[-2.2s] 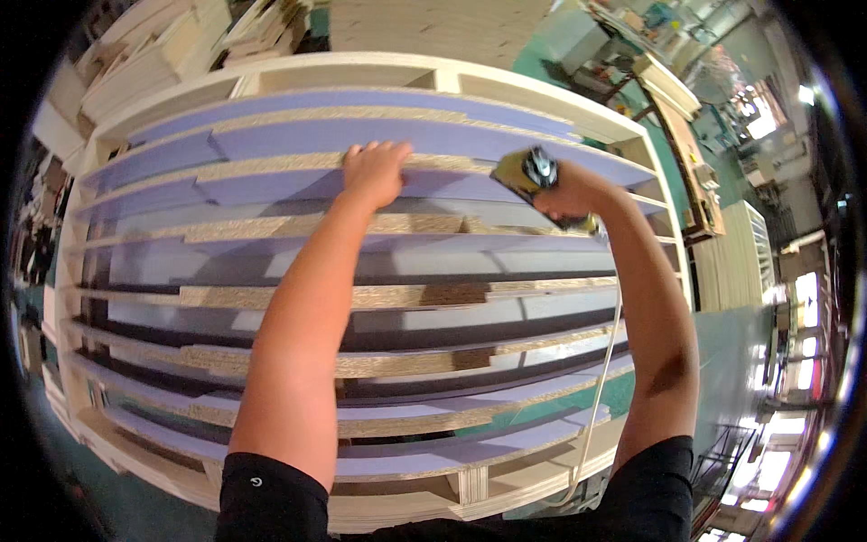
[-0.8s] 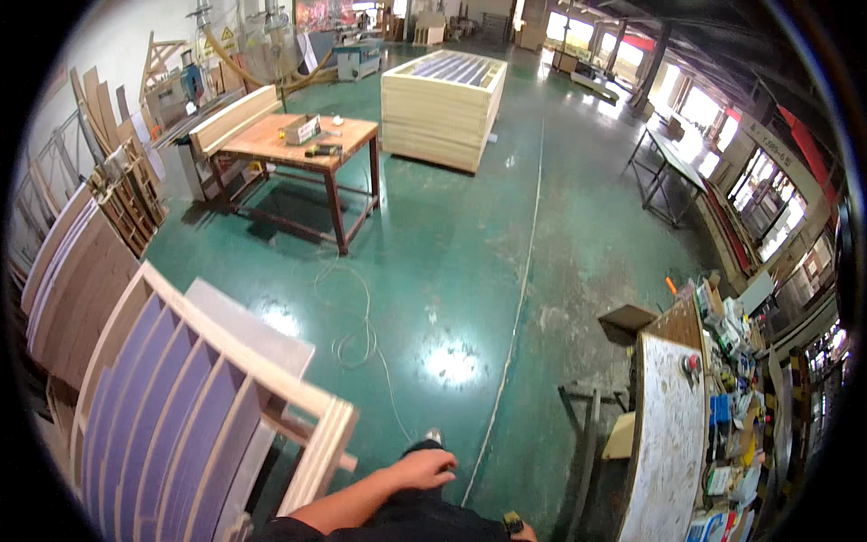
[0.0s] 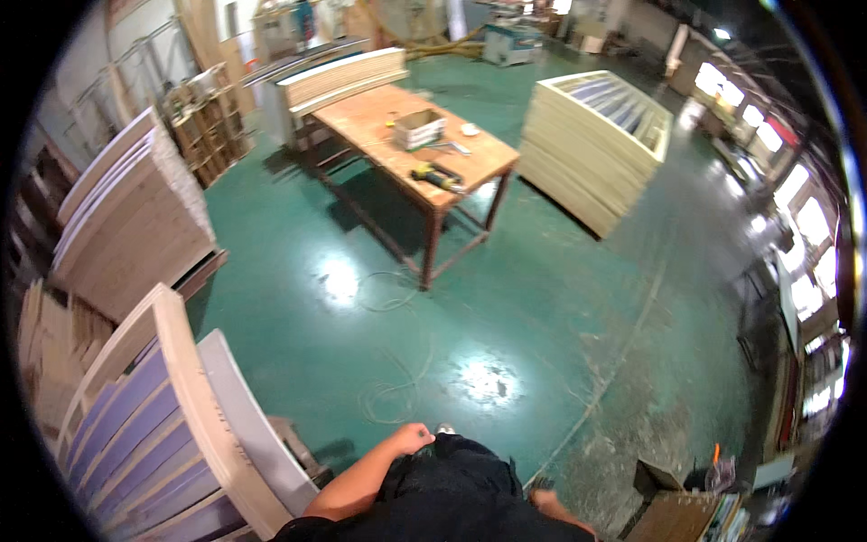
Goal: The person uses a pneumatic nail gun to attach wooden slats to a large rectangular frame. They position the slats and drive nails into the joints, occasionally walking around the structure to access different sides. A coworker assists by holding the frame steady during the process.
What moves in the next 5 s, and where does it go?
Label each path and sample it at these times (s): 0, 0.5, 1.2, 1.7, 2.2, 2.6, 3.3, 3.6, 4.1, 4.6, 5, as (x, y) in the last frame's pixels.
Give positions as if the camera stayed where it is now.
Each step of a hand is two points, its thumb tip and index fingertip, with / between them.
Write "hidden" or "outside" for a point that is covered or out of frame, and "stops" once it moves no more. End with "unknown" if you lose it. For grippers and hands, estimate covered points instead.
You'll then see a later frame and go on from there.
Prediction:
yellow pneumatic nail gun: (540, 486) (467, 282) (292, 203) (216, 169) (127, 207) (76, 252) (42, 355) (57, 396) hidden hidden (54, 412)
thin pale air hose: (400, 379) (392, 319) (308, 420) (300, 356) (168, 228) (120, 256) (70, 333) hidden hidden hidden hidden
short purple particleboard slat: (93, 420) (93, 420) (93, 420) (93, 420) (93, 420) (93, 420) (93, 420) (93, 420) (99, 423) (105, 426) (113, 413)
left hand: (428, 437)/(420, 438) (357, 379)/(356, 386) (300, 343)/(309, 351) (224, 285)/(230, 291) (188, 310)/(196, 314) (175, 328)/(180, 330) (75, 366)/(76, 371) (90, 404)/(93, 414) (86, 404)/(91, 413) (91, 405)/(93, 408) (92, 401)/(93, 405)
right hand: (519, 486)/(521, 487) (438, 277)/(441, 274) (270, 198)/(272, 197) (207, 176)/(208, 177) (122, 212)/(125, 211) (70, 255)/(73, 256) (43, 352)/(48, 357) (57, 385)/(61, 394) unknown

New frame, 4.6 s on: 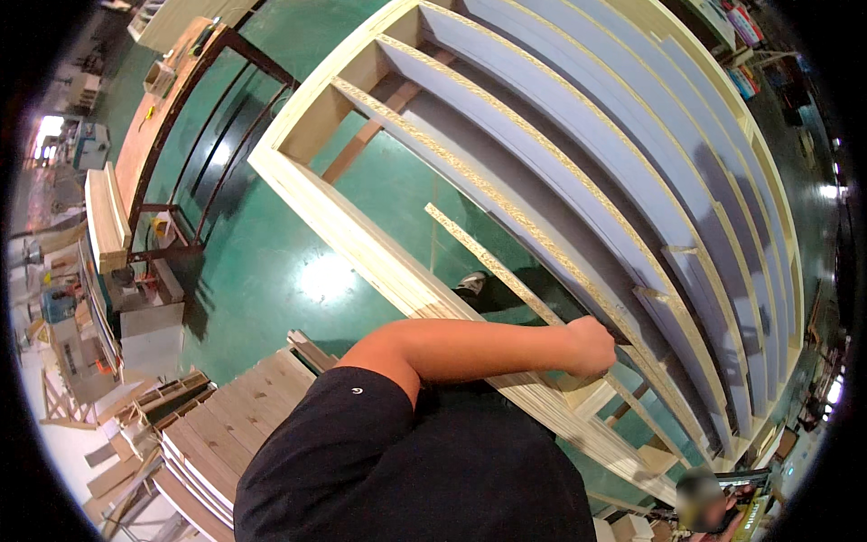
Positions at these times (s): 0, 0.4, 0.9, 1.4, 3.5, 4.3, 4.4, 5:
yellow pneumatic nail gun: (738, 508) (677, 430) (628, 413) (626, 413) (336, 451) (305, 279) (300, 271) (202, 211)
thin pale air hose: hidden hidden hidden hidden hidden (313, 195) (303, 167) (226, 188)
short purple particleboard slat: (596, 363) (615, 348) (611, 353) (606, 352) (642, 408) stops
left hand: (583, 364)/(584, 361) (576, 357)/(580, 354) (570, 361)/(582, 356) (577, 357)/(581, 356) (535, 470)/(544, 468) (377, 408)/(381, 408) (351, 407)/(358, 409) (228, 280)/(232, 277)
right hand: (720, 469)/(727, 445) (652, 455)/(677, 415) (629, 441)/(635, 406) (628, 440)/(633, 410) (349, 444)/(346, 442) (310, 272)/(299, 272) (309, 262)/(296, 262) (192, 228)/(203, 215)

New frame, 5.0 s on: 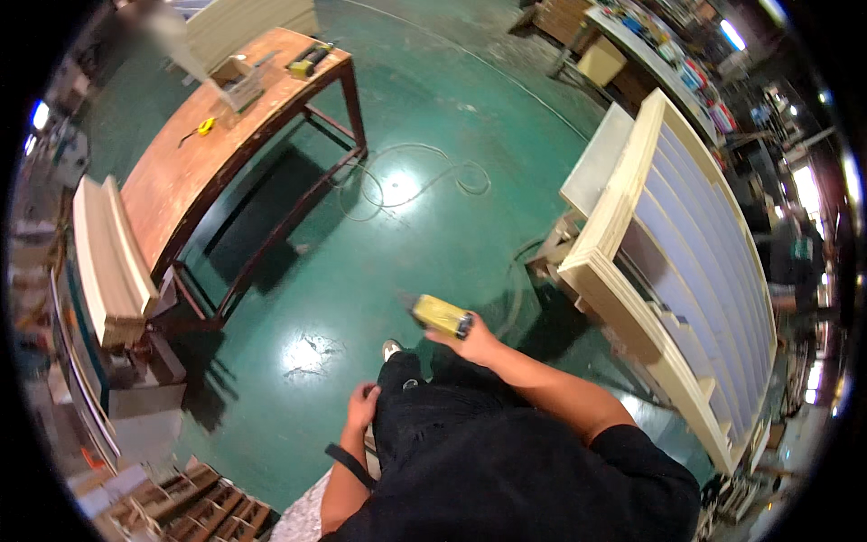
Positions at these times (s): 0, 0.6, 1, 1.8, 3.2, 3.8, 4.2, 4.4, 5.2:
yellow pneumatic nail gun: (440, 317) (467, 117) (499, 169) (664, 87) (702, 81) (731, 135) (751, 171) (755, 183) (770, 257)
thin pale air hose: (515, 298) (358, 228) (399, 207) (480, 102) (654, 26) (681, 107) (723, 177) (742, 201) (752, 258)
left hand: (379, 391)/(374, 386) (353, 267)/(351, 275) (391, 232)/(398, 234) (413, 140)/(401, 157) (686, 4)/(691, 12) (652, 107)/(646, 106) (676, 152)/(673, 149) (706, 178)/(703, 175) (736, 246)/(734, 244)
right hand: (427, 339)/(427, 321) (455, 122)/(446, 115) (486, 165)/(491, 165) (683, 92)/(664, 82) (698, 75)/(697, 80) (729, 128)/(731, 137) (749, 164)/(750, 172) (753, 178)/(756, 187) (771, 251)/(770, 260)

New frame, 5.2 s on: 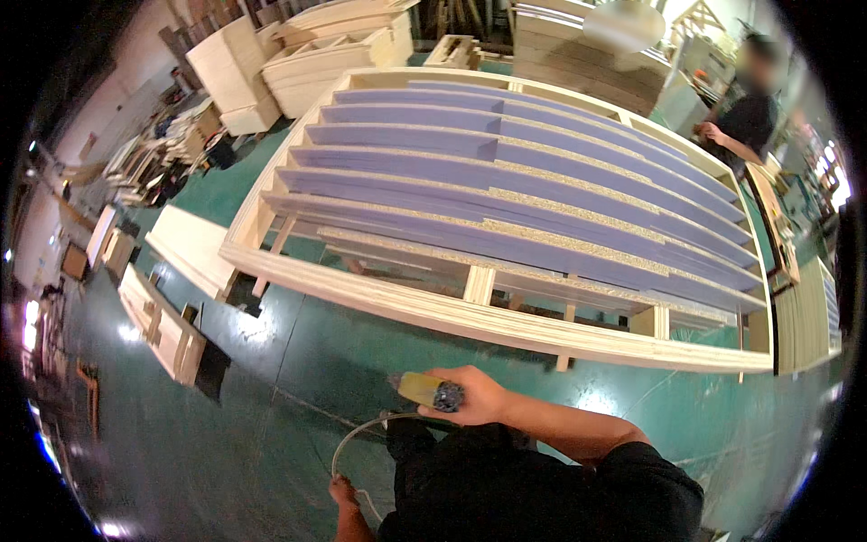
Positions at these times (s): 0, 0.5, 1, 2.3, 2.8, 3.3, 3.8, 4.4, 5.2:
yellow pneumatic nail gun: (428, 392) (363, 393) (396, 367) (293, 345) (293, 377) (283, 437) (318, 500) outside outside
thin pale air hose: (349, 434) (361, 319) hidden (421, 506) (411, 515) (362, 517) outside (409, 533) outside
left hand: (331, 473)/(341, 475) (308, 359)/(312, 357) (304, 397)/(304, 394) (225, 324)/(225, 325) (241, 311)/(245, 310) (246, 316)/(247, 317) (303, 347)/(302, 348) (446, 392)/(440, 392) (440, 470)/(437, 472)
right hand: (425, 413)/(422, 386) (384, 407)/(359, 376) (395, 381)/(394, 359) (286, 354)/(295, 354) (284, 369)/(295, 375) (278, 424)/(282, 438) (317, 502)/(315, 495) outside outside

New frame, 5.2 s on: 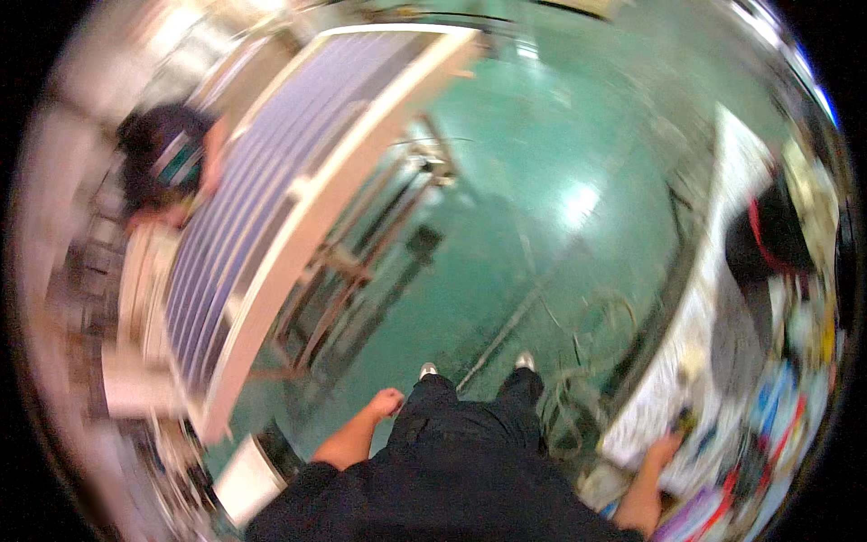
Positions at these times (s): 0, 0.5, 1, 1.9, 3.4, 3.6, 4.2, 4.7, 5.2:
thin pale air hose: (576, 400) (584, 348) (592, 384) stops
left hand: (401, 401)/(404, 405) (425, 405)/(426, 407) (407, 420)/(408, 421) (340, 431)/(344, 436) (252, 432)/(254, 428) (253, 431)/(255, 429) (264, 458)/(272, 459) (315, 523)/(320, 521) (292, 527)/(295, 526)
right hand: (663, 429)/(675, 430) (656, 433)/(664, 435) (297, 427)/(292, 420) (338, 367)/(339, 363) (213, 397)/(206, 390) (220, 401)/(217, 395) (227, 467)/(229, 464) (254, 477)/(251, 466) (268, 484)/(258, 470)

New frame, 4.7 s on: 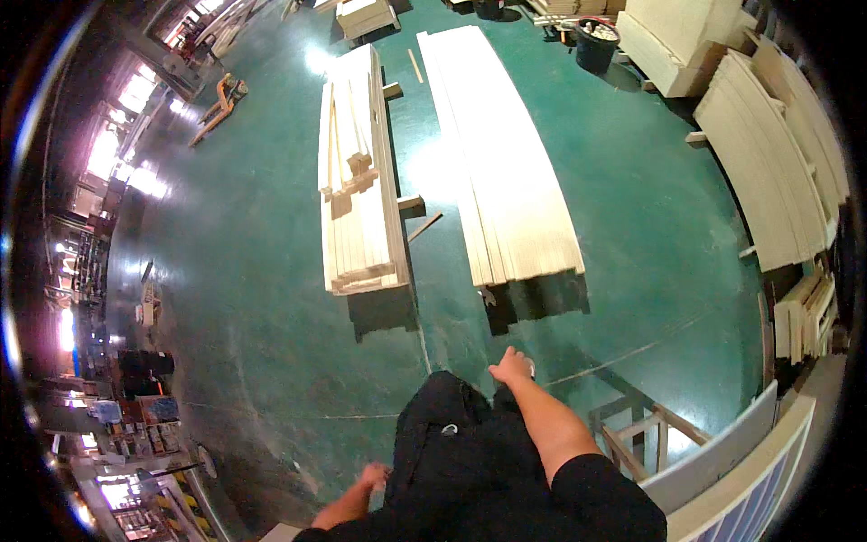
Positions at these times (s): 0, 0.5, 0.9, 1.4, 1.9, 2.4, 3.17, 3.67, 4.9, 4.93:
long plywood beam: (452, 163) (449, 145) (459, 158) (453, 181) (458, 178) (676, 404) outside outside outside outside
left hand: (386, 466)/(388, 470) (374, 334)/(376, 342) (413, 243)/(415, 248) (433, 170)/(460, 174) (425, 189)/(466, 210) (519, 496)/(533, 503) outside outside outside outside
right hand: (489, 370)/(511, 349) (465, 273)/(497, 258) (470, 269)/(497, 261) (460, 395)/(500, 392) (384, 450)/(422, 457) (374, 407)/(384, 425) (422, 451)/(409, 440) (475, 483)/(456, 464) outside outside

